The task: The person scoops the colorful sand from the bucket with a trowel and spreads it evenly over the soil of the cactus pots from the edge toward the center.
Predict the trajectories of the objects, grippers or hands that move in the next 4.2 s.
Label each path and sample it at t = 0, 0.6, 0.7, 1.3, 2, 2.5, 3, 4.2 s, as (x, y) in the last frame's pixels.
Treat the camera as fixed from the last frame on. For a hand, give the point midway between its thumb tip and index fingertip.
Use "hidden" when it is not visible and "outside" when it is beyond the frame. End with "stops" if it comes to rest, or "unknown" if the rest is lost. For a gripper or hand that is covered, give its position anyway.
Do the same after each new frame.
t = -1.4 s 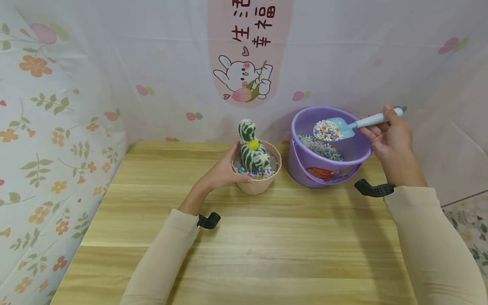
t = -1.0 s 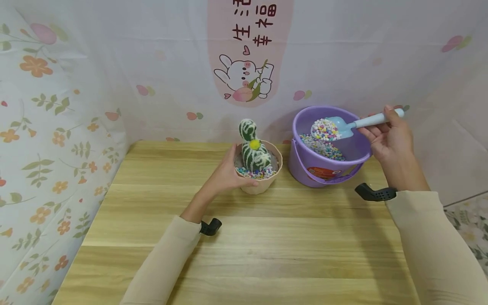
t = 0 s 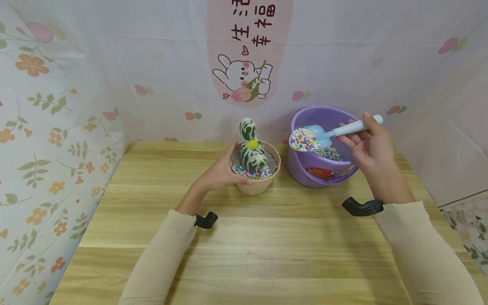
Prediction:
light blue trowel: (333, 133) (324, 141) (324, 143) (314, 155) (307, 157) (306, 156) (306, 156) (310, 150)
right hand: (372, 114) (366, 123) (366, 126) (351, 140) (342, 141) (339, 140) (339, 139) (341, 134)

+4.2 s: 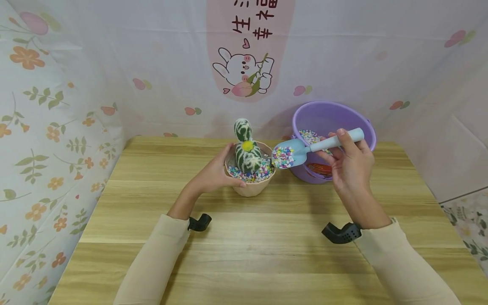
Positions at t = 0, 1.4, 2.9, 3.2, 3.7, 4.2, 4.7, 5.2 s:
light blue trowel: (312, 147) (309, 143) (306, 138) (306, 137) (303, 138) stops
right hand: (345, 131) (339, 124) (334, 122) (333, 121) (328, 121) (326, 121) (324, 122) (322, 125)

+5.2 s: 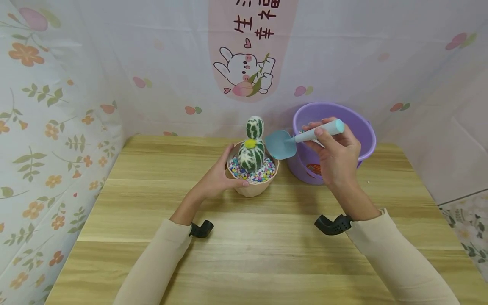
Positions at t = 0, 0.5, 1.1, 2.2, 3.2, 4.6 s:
light blue trowel: (300, 138) (301, 137) (320, 125) (353, 117) (349, 120) (332, 123)
right hand: (323, 126) (326, 124) (349, 107) (384, 97) (372, 100) (342, 109)

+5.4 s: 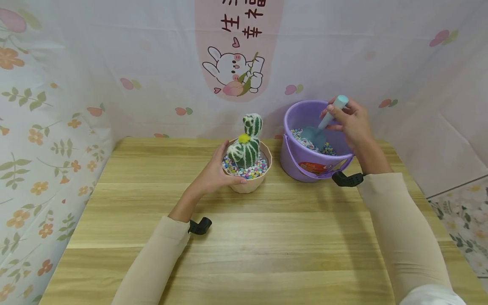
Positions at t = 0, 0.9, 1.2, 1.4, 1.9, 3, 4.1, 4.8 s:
light blue trowel: (323, 124) (330, 126) (329, 126) (330, 125) (329, 122) (339, 117) (322, 130) (314, 142)
right hand: (331, 106) (343, 102) (345, 102) (346, 101) (354, 98) (378, 98) (361, 112) (350, 124)

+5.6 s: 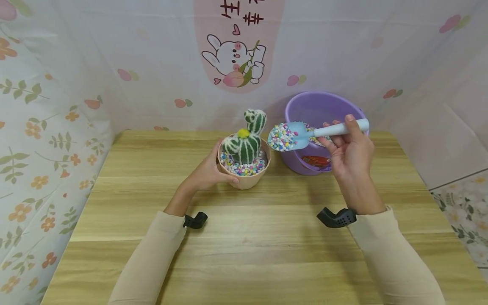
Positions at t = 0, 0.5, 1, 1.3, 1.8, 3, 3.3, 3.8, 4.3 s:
light blue trowel: (314, 133) (310, 134) (310, 133) (309, 132) (310, 131) (309, 130) (307, 128) (307, 125) (307, 122)
right hand: (352, 116) (346, 117) (343, 115) (342, 114) (343, 112) (339, 110) (337, 108) (336, 106) (336, 104)

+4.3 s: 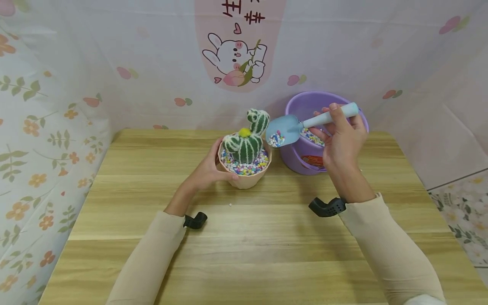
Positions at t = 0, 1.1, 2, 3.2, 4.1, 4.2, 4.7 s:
light blue trowel: (307, 123) (305, 123) (302, 125) (302, 118) (327, 110) (331, 108) (350, 104)
right hand: (337, 105) (331, 105) (323, 108) (326, 101) (361, 89) (365, 88) (386, 83)

